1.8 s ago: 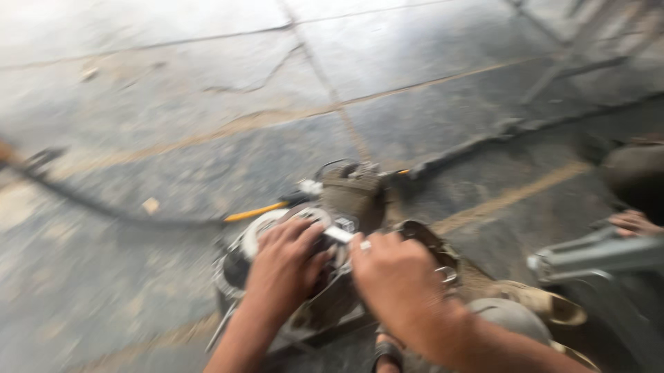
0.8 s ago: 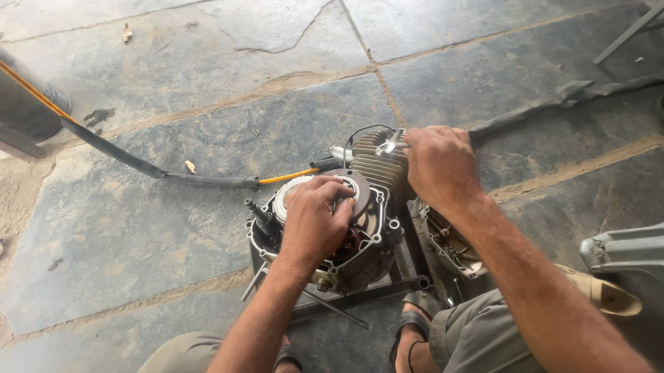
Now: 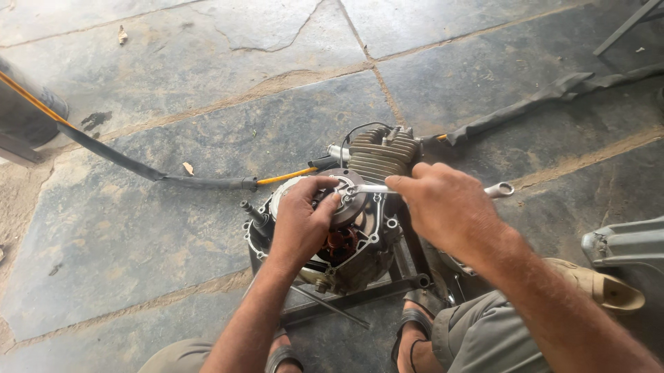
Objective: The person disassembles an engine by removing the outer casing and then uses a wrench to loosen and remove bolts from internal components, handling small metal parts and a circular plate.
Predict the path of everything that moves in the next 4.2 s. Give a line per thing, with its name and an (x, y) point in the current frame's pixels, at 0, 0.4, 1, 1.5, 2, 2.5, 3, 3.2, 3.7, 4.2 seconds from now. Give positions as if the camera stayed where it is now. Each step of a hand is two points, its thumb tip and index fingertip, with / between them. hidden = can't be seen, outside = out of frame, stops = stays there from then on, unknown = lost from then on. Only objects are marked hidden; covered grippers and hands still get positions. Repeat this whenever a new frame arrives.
silver double-ended ring wrench: (427, 191) (402, 216) (391, 137) (417, 176) (437, 209) (433, 182) (409, 127) (414, 157) (408, 184) (409, 187)
left hand: (338, 194)/(338, 185) (331, 224)/(332, 204) (347, 217)/(348, 194) (360, 217)/(354, 193) (364, 240)/(349, 181) (362, 247)/(358, 198) (365, 233)/(341, 173) (349, 202)/(337, 176) (340, 188)/(337, 170) (339, 193)/(342, 178)
right hand: (409, 197)/(392, 179) (391, 222)/(397, 212) (367, 147)/(375, 148) (411, 179)/(406, 180) (422, 224)/(386, 188) (424, 191)/(414, 187) (400, 127)/(400, 123) (396, 153)/(389, 143) (389, 190)/(370, 165) (387, 199)/(372, 169)

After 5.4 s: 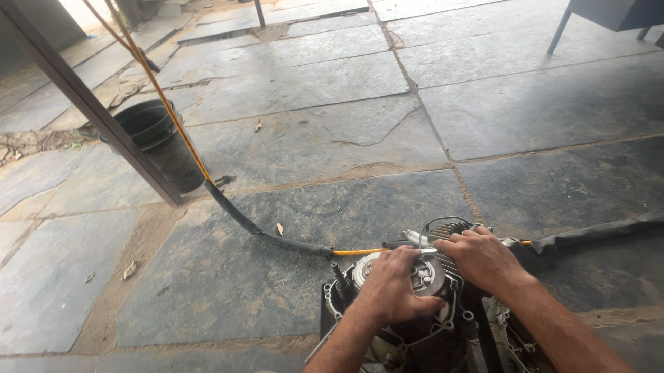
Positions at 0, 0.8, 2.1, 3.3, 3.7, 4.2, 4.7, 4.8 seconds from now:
silver double-ended ring wrench: (463, 247) (457, 271) (468, 285) (459, 241) (456, 223) (477, 250) (459, 234) (471, 248)
left hand: (440, 304)/(420, 258) (435, 313)/(411, 264) (443, 307)/(411, 257) (444, 313)/(413, 259) (444, 311)/(411, 257) (440, 314)/(406, 254) (433, 314)/(399, 241) (433, 316)/(401, 248)
right hand: (452, 250)/(436, 244) (452, 276)/(447, 256) (459, 283)/(459, 273) (460, 252)/(461, 250) (455, 224)/(455, 222) (465, 262)/(469, 256) (448, 232)/(457, 238) (452, 252)/(457, 252)

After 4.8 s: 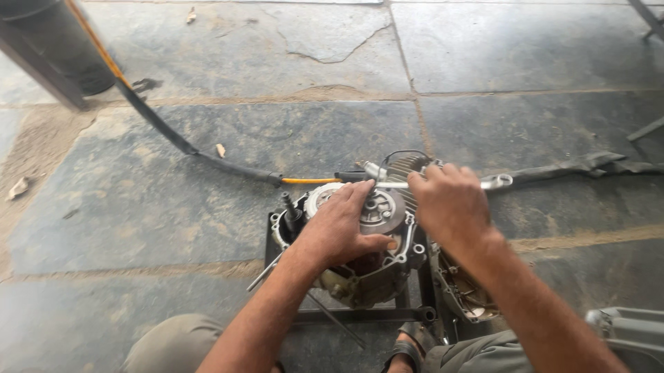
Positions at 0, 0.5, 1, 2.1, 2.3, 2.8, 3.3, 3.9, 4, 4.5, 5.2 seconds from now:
silver double-ended ring wrench: (440, 184) (426, 220) (419, 169) (450, 201) (440, 202) (415, 170) (448, 187) (448, 194) (438, 169) (461, 188) (440, 184)
left hand: (392, 250)/(367, 177) (366, 228)/(364, 182) (400, 247)/(386, 181) (365, 189)/(369, 179) (363, 191)/(375, 182) (362, 200)/(378, 187) (361, 194)/(374, 183) (361, 200)/(375, 192) (361, 201)/(375, 193) (358, 189)/(362, 175) (359, 194)/(368, 188)
right hand: (419, 187)/(424, 187) (408, 228)/(425, 214) (413, 175)/(414, 174) (428, 204)/(416, 179) (422, 207)/(407, 180) (408, 177)/(410, 174) (423, 189)/(414, 174) (434, 198)/(427, 186) (429, 178)/(428, 179) (442, 185)/(436, 170) (437, 194)/(436, 188)

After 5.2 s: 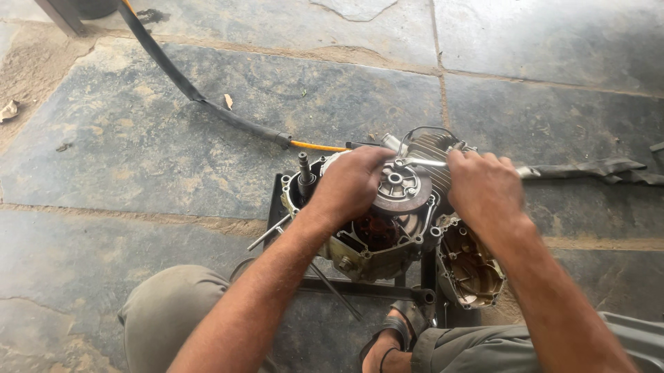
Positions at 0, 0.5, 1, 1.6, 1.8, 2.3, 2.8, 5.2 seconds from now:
silver double-ended ring wrench: (467, 167) (478, 198) (452, 212) (461, 193) (461, 190) (464, 200) (455, 183) hidden
left hand: (382, 164)/(392, 159) (374, 170)/(376, 166) (379, 177)/(376, 162) (379, 180)/(380, 166) (394, 176)/(386, 158) (433, 231)/(417, 151) (408, 220)/(421, 166) (373, 187)/(368, 181)
right hand: (462, 177)/(462, 171) (462, 193)/(448, 175) (450, 222)/(429, 185) (458, 187)/(482, 196) (450, 188)/(471, 194) (452, 195)/(466, 201) (444, 171)/(452, 185) unknown

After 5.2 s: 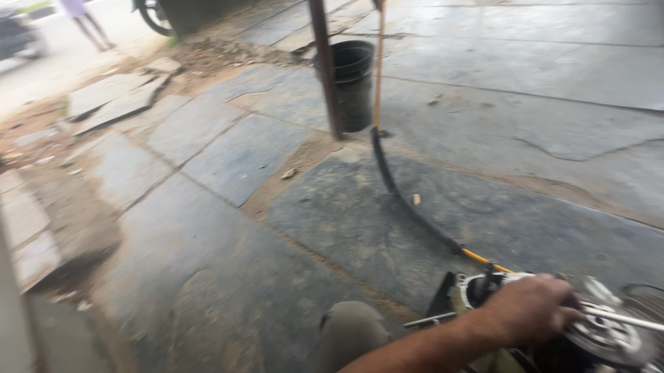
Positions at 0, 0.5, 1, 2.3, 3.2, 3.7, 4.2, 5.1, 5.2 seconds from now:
left hand: (578, 319)/(571, 312) (568, 310)/(580, 305) (576, 291)/(590, 286) (580, 297)/(585, 291) (573, 302)/(585, 303) (573, 308)/(581, 307) (570, 280)/(576, 269) (558, 307)/(568, 309) (559, 307)/(571, 310)

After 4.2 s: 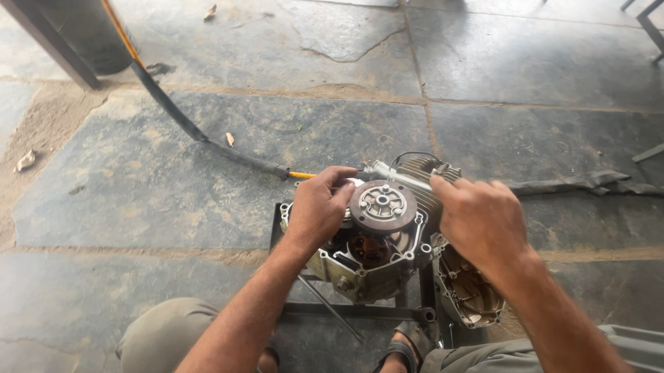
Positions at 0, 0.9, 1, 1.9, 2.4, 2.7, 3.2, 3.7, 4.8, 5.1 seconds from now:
silver double-ended ring wrench: (436, 190) (429, 218) (424, 190) (463, 168) (469, 176) (468, 173) (471, 152) (503, 140) (482, 138) (477, 138)
left hand: (351, 184)/(354, 172) (349, 211)/(356, 209) (350, 211)/(358, 209) (362, 206)/(363, 188) (366, 202)/(355, 202) (367, 200)/(359, 196) (369, 199)/(359, 201) (366, 201)/(359, 201) (370, 201)/(360, 202) (373, 200)/(362, 203)
right hand: (445, 191)/(437, 179) (444, 233)/(442, 222) (441, 199)/(442, 198) (467, 165)/(459, 165) (464, 171)/(461, 171) (465, 170)/(461, 171) (465, 174)/(463, 170) (478, 163)/(472, 157) (474, 162)/(461, 163) (470, 162)/(456, 164)

